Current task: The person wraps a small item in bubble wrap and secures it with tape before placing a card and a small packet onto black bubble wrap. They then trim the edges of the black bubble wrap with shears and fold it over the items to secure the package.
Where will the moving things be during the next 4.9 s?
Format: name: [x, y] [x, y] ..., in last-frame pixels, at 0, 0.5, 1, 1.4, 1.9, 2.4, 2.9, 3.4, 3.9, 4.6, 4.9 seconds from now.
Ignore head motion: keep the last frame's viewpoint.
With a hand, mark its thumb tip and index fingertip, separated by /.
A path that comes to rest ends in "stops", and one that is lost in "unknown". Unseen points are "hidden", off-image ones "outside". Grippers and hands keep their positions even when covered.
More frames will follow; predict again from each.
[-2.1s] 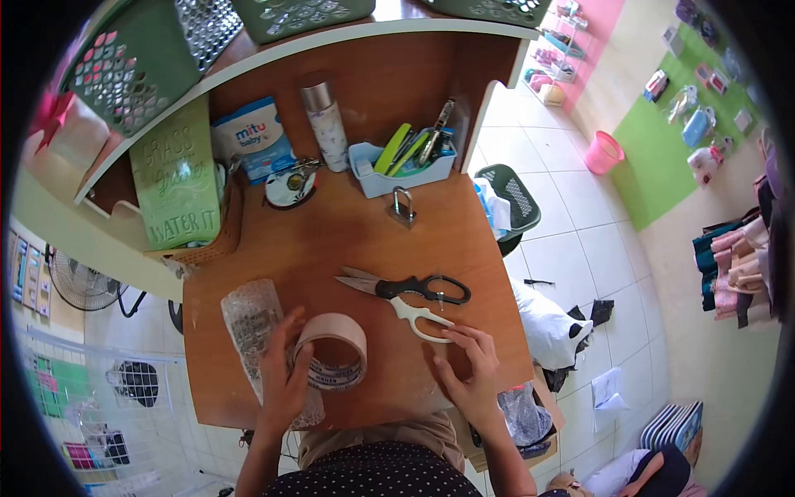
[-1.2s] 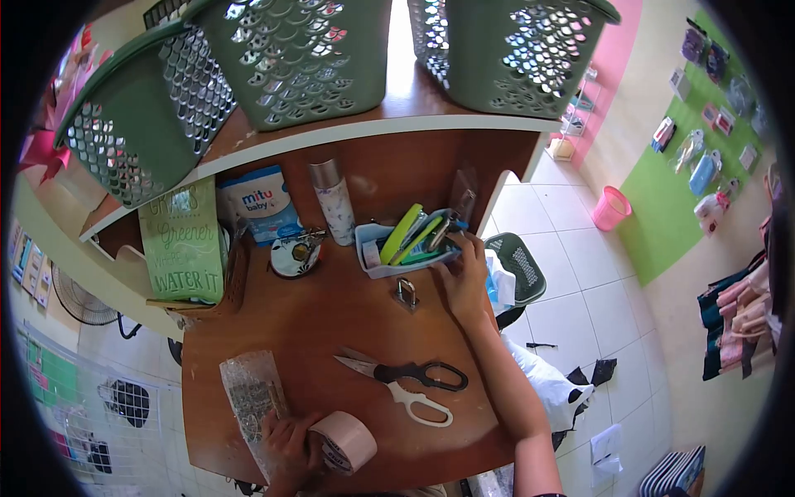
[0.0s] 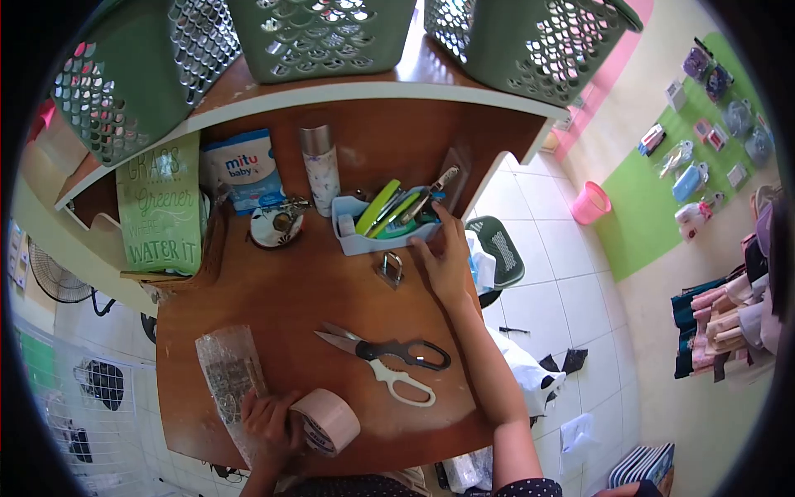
roll of clear packing tape: [324, 422] [323, 420] [327, 433] [344, 455] [305, 452] [304, 468] [348, 459] [354, 481] [304, 417] [303, 435] [303, 438]
left hand: [292, 413]/[292, 396] [292, 410]/[293, 394] [291, 420]/[300, 402] [310, 442]/[314, 424] [300, 445]/[288, 404] [284, 462]/[266, 416] outside/[299, 425] outside/[308, 452] [263, 416]/[268, 387] [273, 433]/[261, 384] [276, 436]/[262, 387]
right hand: [417, 242]/[435, 207] [429, 241]/[457, 208] [378, 414]/[379, 389] [398, 401]/[392, 394] [325, 467]/[322, 434] [333, 462]/[341, 469] [378, 415]/[350, 422] [380, 437]/[364, 453] [336, 444]/[335, 422] [326, 444]/[331, 443] [327, 446]/[332, 447]

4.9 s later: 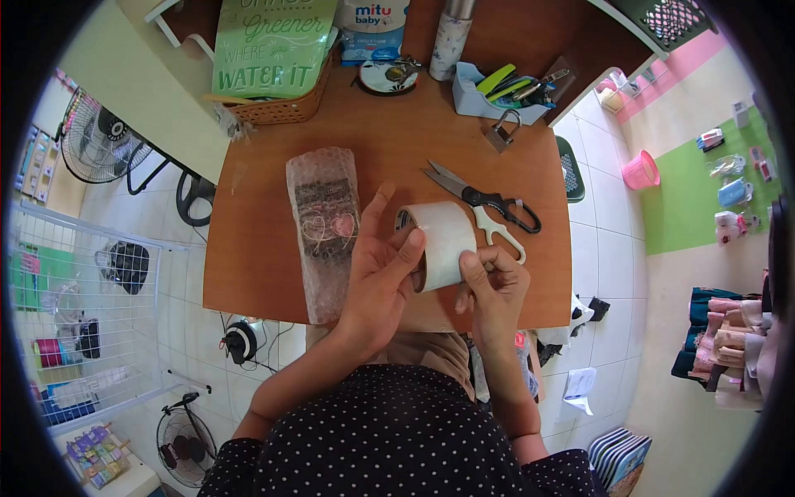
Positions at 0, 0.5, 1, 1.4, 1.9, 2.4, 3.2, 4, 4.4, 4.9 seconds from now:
roll of clear packing tape: [436, 246] [447, 240] [455, 235] [476, 273] [468, 269] [465, 272] [464, 286] [455, 272] [458, 281] [440, 335]
left hand: [416, 233]/[392, 188] [440, 262]/[388, 177] [428, 278]/[379, 189] [430, 319]/[452, 274] [435, 317]/[426, 254] [431, 316]/[452, 285] [438, 338]/[466, 322] [451, 326]/[440, 287] [444, 326]/[380, 240] [448, 370]/[442, 235]
right hand: [464, 255]/[460, 264] [465, 257]/[460, 273] [456, 280]/[454, 272] [485, 287]/[474, 284] [469, 305]/[459, 285] [486, 286]/[465, 276] [486, 287]/[458, 287] [462, 309]/[452, 275] [474, 326]/[451, 283] [458, 343]/[463, 311]

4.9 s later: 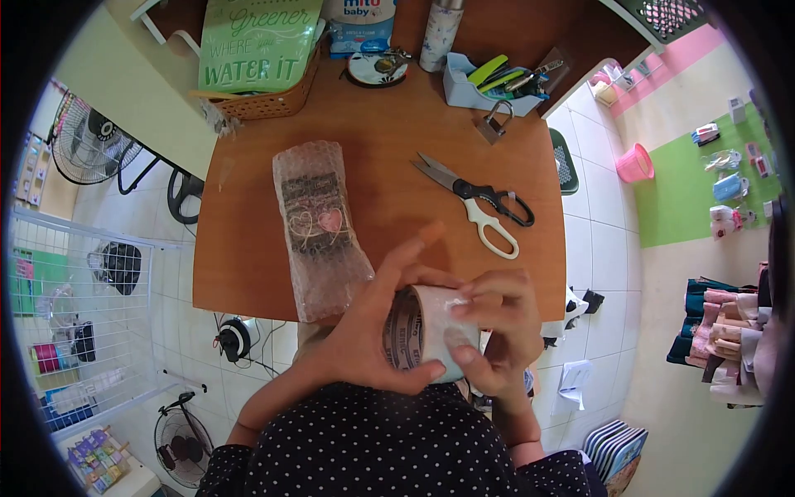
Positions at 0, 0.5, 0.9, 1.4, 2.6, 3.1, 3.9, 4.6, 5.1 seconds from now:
roll of clear packing tape: [430, 333] [427, 363] [427, 364] [432, 367] [413, 382] [406, 367] [405, 363] [388, 356] [387, 360]
left hand: [439, 369]/[430, 229] [437, 397]/[446, 265] [434, 397]/[442, 270] [435, 402]/[446, 255] [419, 363]/[450, 319] [409, 340]/[416, 304] [409, 356]/[410, 301] [417, 385]/[400, 299] [417, 391]/[397, 293]
right hand: [449, 341]/[453, 308] [445, 365]/[449, 355] [446, 386]/[458, 371] [458, 363]/[449, 353] [451, 386]/[436, 381] [433, 369]/[442, 349] [427, 359]/[436, 344] [431, 381]/[428, 363] [420, 365]/[428, 359]

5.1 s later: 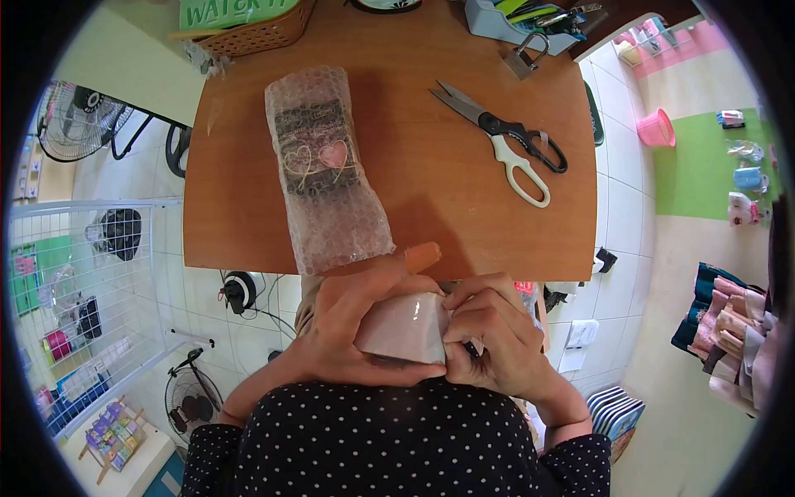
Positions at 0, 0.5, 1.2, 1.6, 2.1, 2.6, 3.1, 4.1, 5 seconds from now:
roll of clear packing tape: [402, 331] [406, 338] [410, 338] [396, 304] [422, 271] [439, 238] [430, 207] [420, 217] [471, 60]
left hand: [436, 366]/[418, 247] [441, 371]/[440, 243] [431, 364]/[443, 257] [424, 337]/[371, 204] [441, 326]/[368, 191] [441, 291]/[399, 183] [432, 236]/[421, 168] [427, 237]/[433, 172] [195, 133]/[180, 110]
right hand: [442, 336]/[454, 331] [450, 372]/[447, 349] [445, 351]/[453, 338] [438, 344]/[442, 306] [462, 270]/[465, 260] [505, 223]/[508, 187] [529, 176]/[544, 150] [454, 226]/[448, 209] [483, 50]/[487, 51]

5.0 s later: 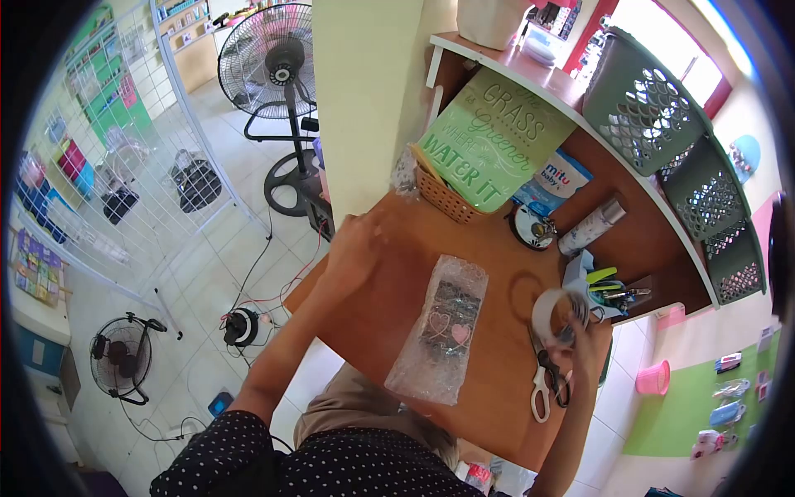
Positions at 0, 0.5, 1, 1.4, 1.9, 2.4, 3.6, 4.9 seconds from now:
roll of clear packing tape: [560, 319] [544, 290] stops
bubble-wrapped card of heart hair clips: [443, 329] [443, 329] [443, 329] [443, 329] [443, 329] [443, 329] [475, 321] [457, 323]
small strip of clear tape: hidden hidden [388, 203] [427, 242] [474, 293] [476, 318] [541, 318] [474, 274]
left hand: [383, 238]/[388, 213] [379, 234]/[378, 209] [368, 223]/[391, 201] [419, 224]/[439, 204] [460, 290]/[485, 266] [462, 315]/[497, 290] [468, 306]/[457, 270] [460, 319]/[455, 307]
right hand: [570, 319]/[571, 316] [558, 286]/[561, 293] [552, 282]/[563, 274] [461, 285]/[488, 241] [473, 315]/[481, 299] [485, 336]/[490, 328] [543, 313]/[547, 287] [471, 277]/[480, 274]

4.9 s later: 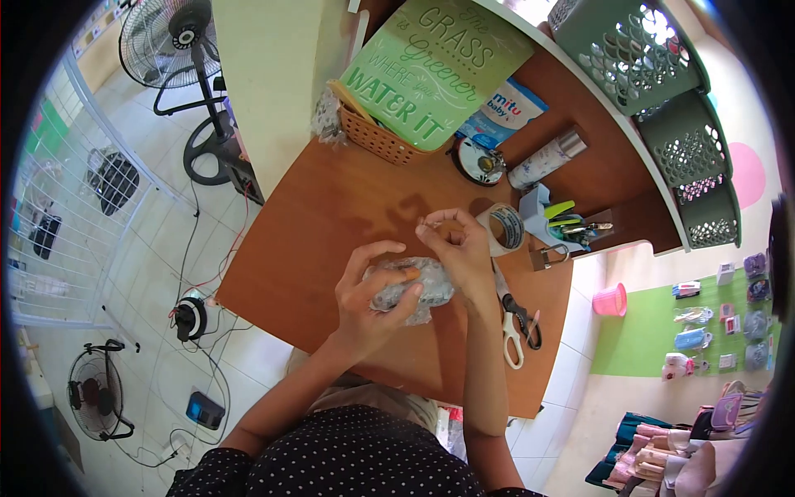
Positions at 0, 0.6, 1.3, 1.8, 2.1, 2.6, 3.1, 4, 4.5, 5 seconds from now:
bubble-wrapped card of heart hair clips: [412, 287] [408, 287] [420, 282] [417, 279] [410, 273] [399, 282] [402, 284] [382, 286] [398, 294] [399, 298]
small strip of clear tape: [422, 224] [415, 248] [426, 250] [423, 234] [414, 208] [400, 210] [397, 215] [397, 219] [398, 241] [396, 265]
left hand: [417, 285]/[409, 272] [413, 269]/[411, 263] [410, 254]/[413, 246] [412, 269]/[413, 242] [405, 256]/[386, 216] [400, 265]/[376, 232] [403, 282]/[403, 266] [388, 290]/[403, 276] [398, 300]/[404, 285] [402, 310]/[406, 295]
right hand: [420, 230]/[431, 225] [418, 242]/[435, 222] [434, 252]/[434, 239] [430, 235]/[424, 228] [418, 204]/[419, 192] [402, 207]/[402, 200] [399, 212]/[398, 204] [399, 215]/[402, 207] [411, 244]/[403, 230] [414, 279]/[401, 262]

